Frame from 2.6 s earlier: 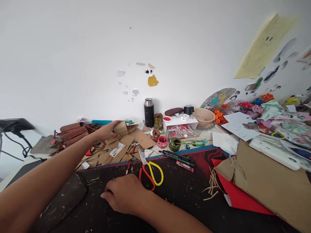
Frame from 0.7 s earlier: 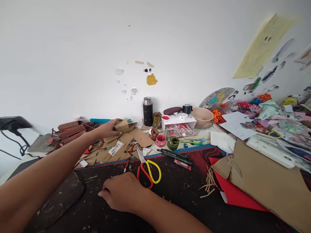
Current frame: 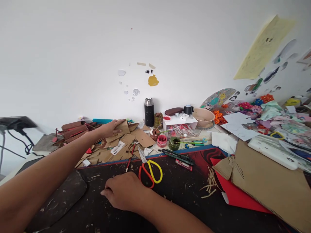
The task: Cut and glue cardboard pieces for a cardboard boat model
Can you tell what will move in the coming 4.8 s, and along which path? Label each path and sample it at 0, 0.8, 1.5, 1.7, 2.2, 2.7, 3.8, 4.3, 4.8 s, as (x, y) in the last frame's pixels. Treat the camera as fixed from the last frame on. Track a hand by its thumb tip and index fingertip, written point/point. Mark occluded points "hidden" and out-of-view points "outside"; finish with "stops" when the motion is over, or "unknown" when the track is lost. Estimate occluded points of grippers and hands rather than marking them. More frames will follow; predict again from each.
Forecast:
rectangular brown cardboard piece: (123, 127) (124, 128) (124, 128) (124, 128) (124, 128) (124, 128) (124, 131) (125, 132) (123, 135)
left hand: (123, 130)/(125, 119) (123, 130)/(126, 120) (122, 133)/(126, 120) (122, 132)/(126, 119) (122, 131)/(127, 120) (122, 131)/(126, 120) (124, 124)/(122, 121) (127, 128)/(126, 122) (118, 138)/(132, 124)

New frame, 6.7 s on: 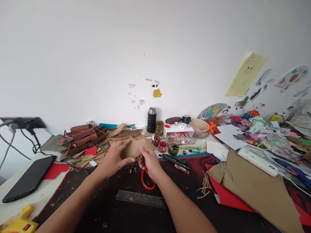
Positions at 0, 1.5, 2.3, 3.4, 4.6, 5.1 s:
rectangular brown cardboard piece: (137, 148) (117, 133) (116, 129) (118, 131) (119, 133) (120, 133)
red and yellow handled scissors: (147, 177) (152, 171) (158, 165) (142, 177) (138, 173) (136, 172)
left hand: (134, 157)/(132, 142) (116, 131)/(114, 132) (117, 132)/(113, 131) (118, 134)/(115, 132) (119, 134)/(117, 133) (122, 135)/(117, 133)
right hand: (139, 145)/(140, 156) (146, 176)/(150, 169) (149, 166)/(147, 168) (138, 171)/(128, 171) (127, 169)/(128, 170) (127, 169)/(124, 167)

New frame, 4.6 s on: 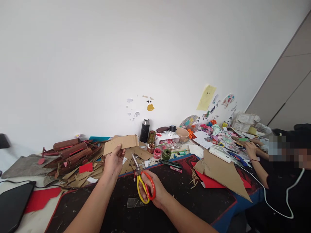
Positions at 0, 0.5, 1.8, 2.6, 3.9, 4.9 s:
rectangular brown cardboard piece: (121, 144) (123, 144) (127, 148) (128, 149) (128, 149) (131, 151)
red and yellow handled scissors: (142, 180) (139, 180) (141, 171) (141, 171) (142, 172) (145, 171)
left hand: (122, 145)/(119, 145) (125, 145)/(120, 145) (133, 148)/(128, 149) (132, 149)/(128, 149) (133, 149)/(131, 149) (137, 152)/(135, 151)
right hand: (142, 172)/(137, 176) (142, 172)/(131, 175) (138, 163)/(136, 167) (137, 163)/(137, 169) (137, 163)/(133, 165) (139, 159)/(139, 167)

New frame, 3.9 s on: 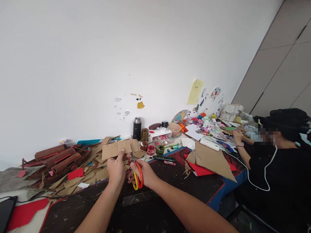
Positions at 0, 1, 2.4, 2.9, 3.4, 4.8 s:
rectangular brown cardboard piece: (120, 149) (123, 151) (124, 153) (124, 154) (124, 155) (123, 172)
red and yellow handled scissors: (136, 170) (139, 169) (139, 168) (141, 170) (140, 171) (145, 191)
left hand: (124, 149)/(123, 149) (129, 151)/(127, 151) (131, 153)/(130, 154) unknown
right hand: (129, 162)/(126, 165) (131, 157)/(132, 166) (134, 157)/(130, 166) (133, 156)/(135, 167) (132, 158)/(136, 169) (134, 199)/(137, 188)

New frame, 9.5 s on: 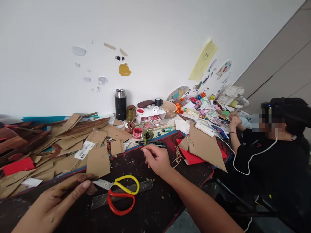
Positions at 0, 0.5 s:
thin small stick: (144, 148) (126, 157)
right hand: (142, 149)/(140, 150) (126, 157)/(125, 163)

